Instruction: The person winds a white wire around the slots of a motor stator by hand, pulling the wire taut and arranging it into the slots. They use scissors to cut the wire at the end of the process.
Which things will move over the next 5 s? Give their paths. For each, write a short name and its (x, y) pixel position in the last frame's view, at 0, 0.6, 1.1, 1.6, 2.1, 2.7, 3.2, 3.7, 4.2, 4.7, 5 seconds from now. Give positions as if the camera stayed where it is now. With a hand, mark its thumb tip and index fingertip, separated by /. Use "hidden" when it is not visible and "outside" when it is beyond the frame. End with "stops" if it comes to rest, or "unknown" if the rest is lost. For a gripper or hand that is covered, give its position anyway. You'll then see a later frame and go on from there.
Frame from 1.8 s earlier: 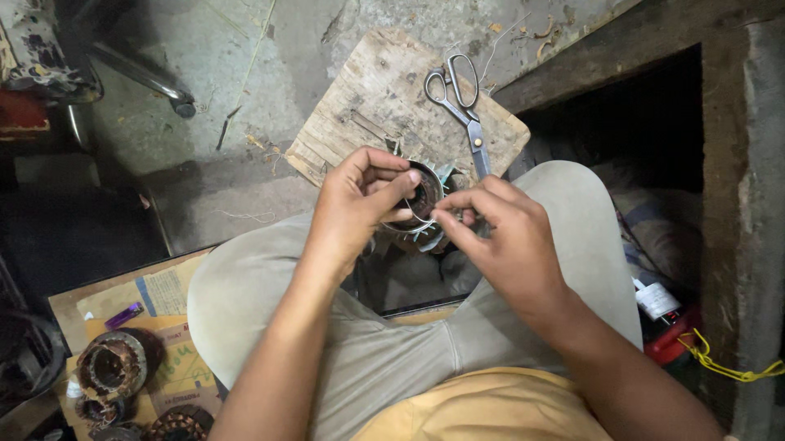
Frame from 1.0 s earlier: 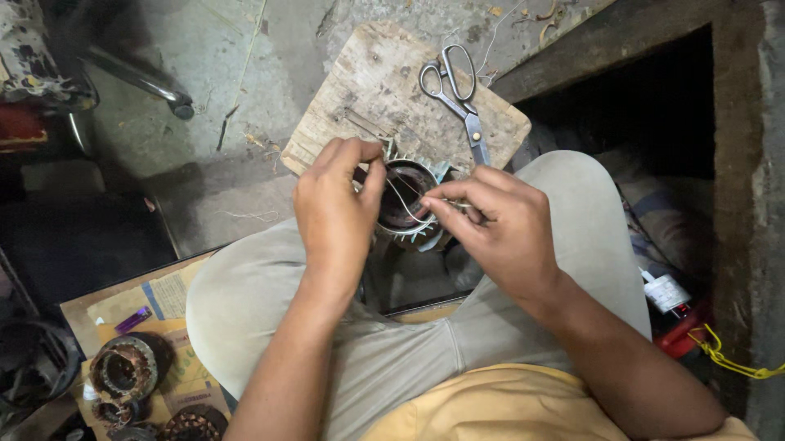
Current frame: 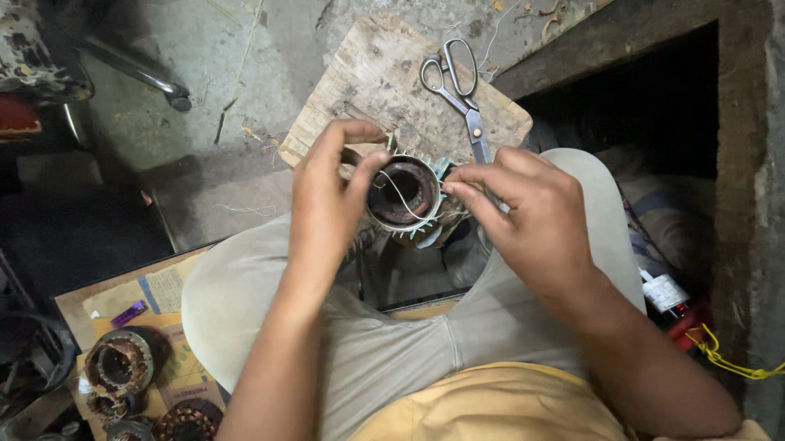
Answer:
left hand: (384, 155)/(370, 133) (387, 186)/(383, 174) (383, 188)/(386, 176) (384, 188)/(388, 178) (386, 190)/(382, 176) (385, 192)/(390, 180) (384, 208)/(396, 193) (397, 203)/(394, 194) (396, 196)/(402, 170) (394, 176)/(383, 165) (389, 174)/(379, 165)
right hand: (453, 192)/(457, 174) (444, 180)/(440, 169) (427, 172)/(416, 162) (420, 167)/(410, 158) (422, 152)/(416, 146) (434, 186)/(424, 171) (433, 188)/(424, 178) (429, 172)/(411, 160) (432, 178)/(411, 169) (437, 169)/(444, 156) (437, 179)/(447, 167)

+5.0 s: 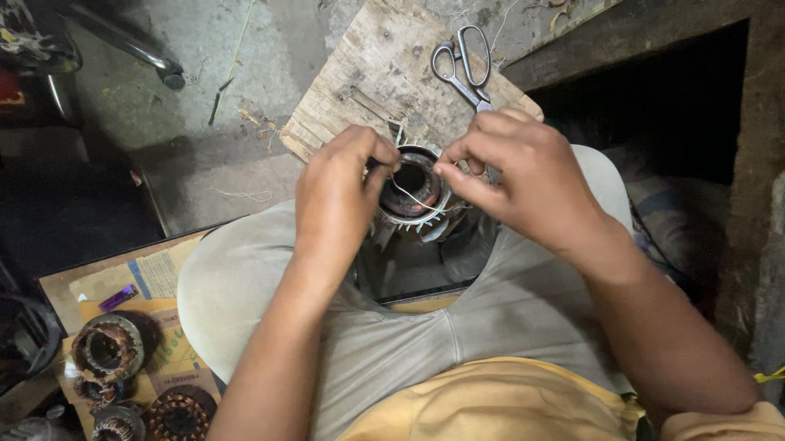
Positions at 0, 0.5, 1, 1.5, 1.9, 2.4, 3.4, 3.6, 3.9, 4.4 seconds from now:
right hand: (442, 174)/(453, 161) (450, 193)/(457, 184) (443, 179)/(450, 172) (434, 174)/(441, 166) (434, 175)/(441, 165) (431, 175)/(440, 166) (434, 156)/(436, 147) (433, 170)/(436, 160) (430, 179)/(430, 170) (432, 167)/(432, 157)

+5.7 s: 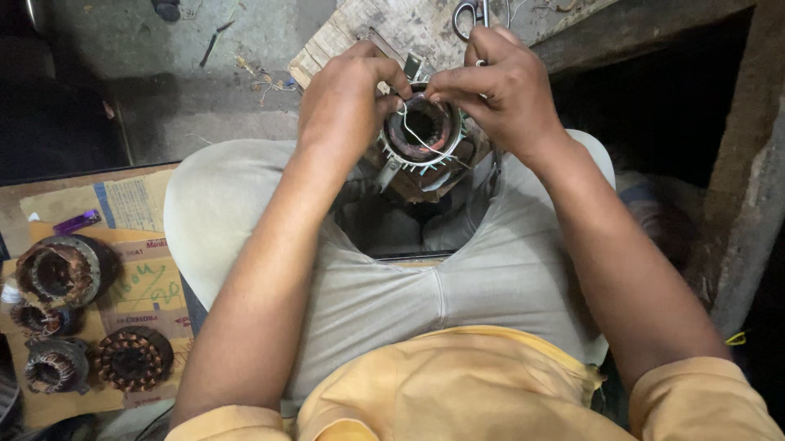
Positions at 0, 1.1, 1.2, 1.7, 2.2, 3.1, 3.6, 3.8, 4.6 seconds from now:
white wire: (413, 136) (412, 135) (413, 134) (406, 128) (404, 122) stops
left hand: (397, 109)/(403, 89) (397, 107)/(402, 90) (396, 108)/(401, 90) (386, 106)/(389, 71) (389, 106)/(395, 78) (384, 108)/(388, 87) (386, 105)/(393, 91) (385, 103)/(395, 92) (388, 108)/(400, 91)
right hand: (434, 101)/(432, 87) (432, 110)/(452, 105) (429, 112)/(447, 108) (422, 127)/(438, 125) (414, 123)/(425, 123) (413, 121)/(422, 116) stops

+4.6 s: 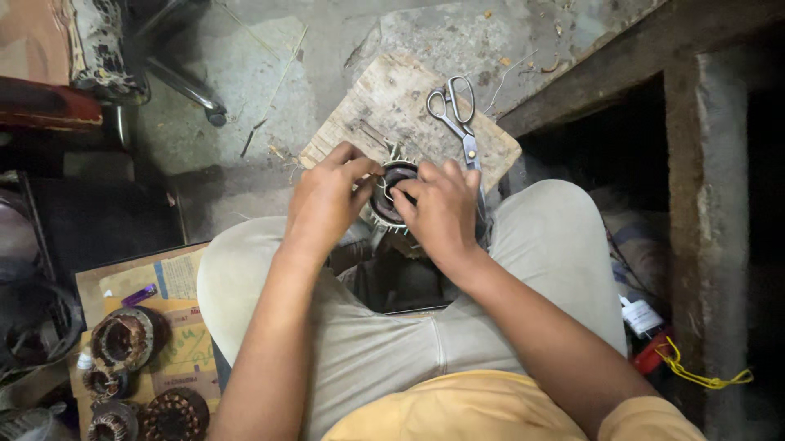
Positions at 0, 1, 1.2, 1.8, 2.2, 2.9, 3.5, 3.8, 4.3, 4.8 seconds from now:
white wire: (386, 192) (390, 194) (391, 195) (387, 194) (388, 196) (389, 191) (391, 190) (397, 196) (396, 207) (397, 200)
left hand: (370, 187)/(378, 172) (368, 188)/(378, 183) (369, 185)/(376, 181) (375, 194)/(374, 185) (375, 191)/(372, 187) (374, 185)/(370, 186) (378, 191)/(373, 182) (390, 178)/(380, 162) (391, 165)/(388, 155) (389, 154)/(383, 148)

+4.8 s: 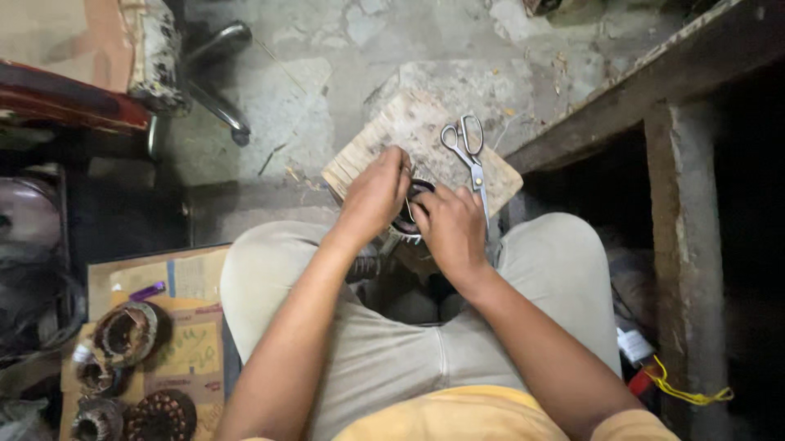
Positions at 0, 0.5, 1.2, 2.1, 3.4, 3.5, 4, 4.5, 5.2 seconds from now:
left hand: (406, 169)/(401, 163) (396, 178)/(400, 165) (402, 180)/(400, 161) (411, 179)/(415, 169) (413, 176)/(405, 166) (415, 177)/(405, 164) (417, 160)/(409, 163) (397, 134)/(392, 159) (374, 114)/(373, 140)
right hand: (413, 208)/(420, 204) (413, 204)/(421, 201) (420, 214)/(415, 200) (423, 209)/(421, 207) (429, 215)/(418, 202) (432, 213)/(423, 207) (420, 208)/(423, 199) (413, 209)/(413, 199) (408, 206)/(412, 203)

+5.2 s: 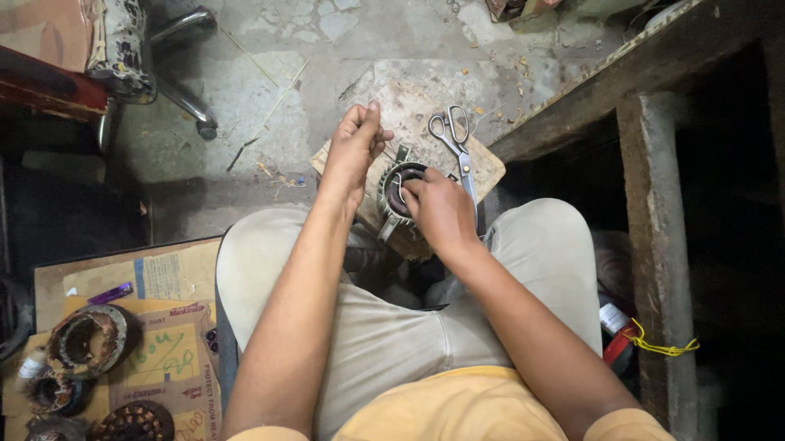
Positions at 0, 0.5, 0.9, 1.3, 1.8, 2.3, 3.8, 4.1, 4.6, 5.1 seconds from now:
left hand: (375, 104)/(372, 129) (368, 100)/(367, 121) (411, 157)/(386, 143) (407, 161)/(399, 156) (399, 157)/(401, 152) (393, 152)/(390, 148) (417, 133)/(425, 147) (410, 129)/(420, 144) (407, 123)/(420, 136) (399, 117)/(414, 134)
right hand: (404, 193)/(407, 190) (413, 191)/(412, 184) (415, 193)/(413, 184) (416, 195)/(410, 185) (421, 200)/(411, 195) (422, 196)/(410, 189) (419, 200)/(415, 189) (427, 200)/(412, 184) (409, 202)/(403, 196) (399, 204)/(403, 201)

